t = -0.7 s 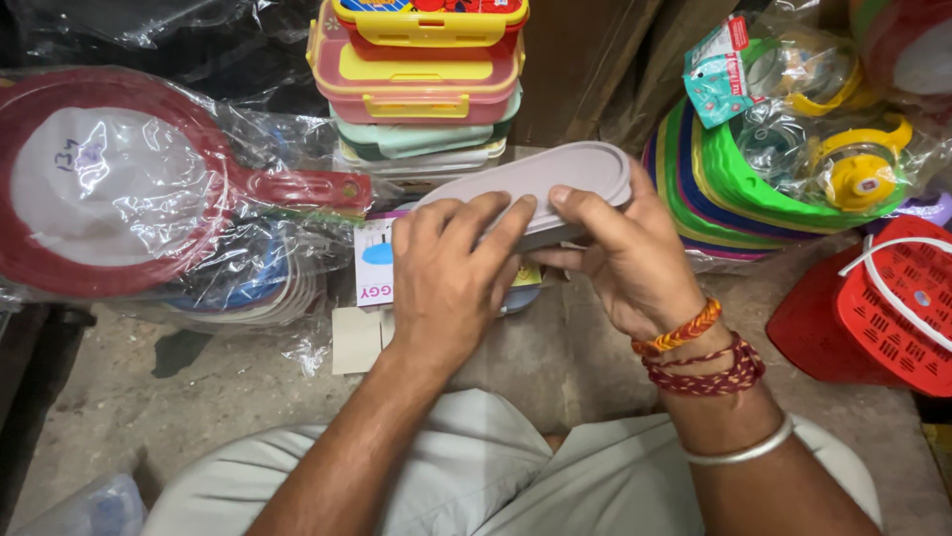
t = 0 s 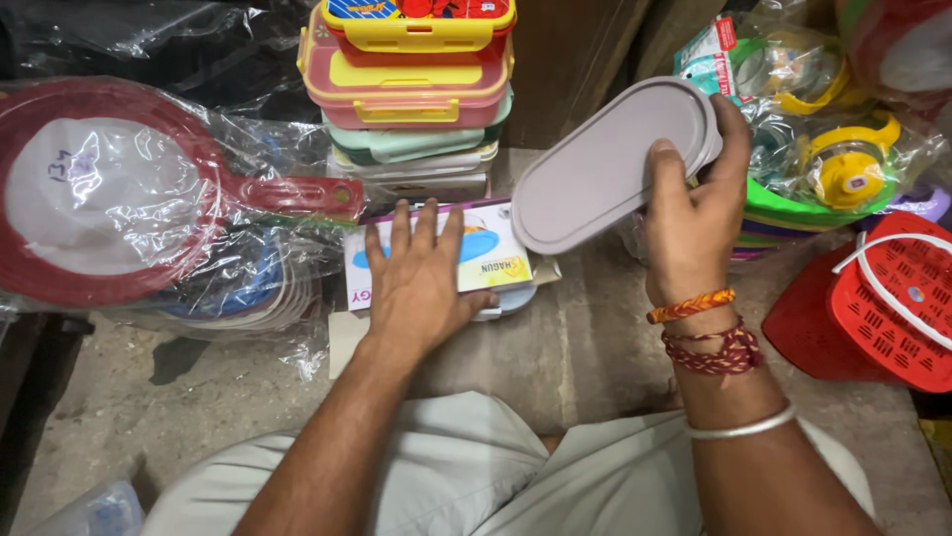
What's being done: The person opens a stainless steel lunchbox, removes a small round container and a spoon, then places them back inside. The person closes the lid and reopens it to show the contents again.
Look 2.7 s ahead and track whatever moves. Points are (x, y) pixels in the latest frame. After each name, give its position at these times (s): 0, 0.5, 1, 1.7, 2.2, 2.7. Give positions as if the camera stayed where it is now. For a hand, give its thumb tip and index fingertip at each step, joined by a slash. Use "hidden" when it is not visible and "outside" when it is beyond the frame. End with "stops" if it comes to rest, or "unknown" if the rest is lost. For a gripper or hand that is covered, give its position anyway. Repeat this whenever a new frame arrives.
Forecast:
grey oval lidded lunchbox: (616, 165) (594, 181) (590, 186) (593, 202) (590, 212) (591, 212)
white and purple Swiggy cardboard box: (437, 255) (421, 261) (417, 266) (417, 262) stops
left hand: (492, 305)/(458, 202) (474, 309)/(449, 214) (520, 304)/(522, 254) (498, 298)/(532, 281) (509, 220)/(486, 181) (497, 200)/(489, 196)
right hand: (664, 153)/(716, 100) (635, 171)/(681, 139) (636, 174)/(680, 148) (636, 179)/(680, 154) (639, 188)/(668, 175) (641, 195)/(666, 187)

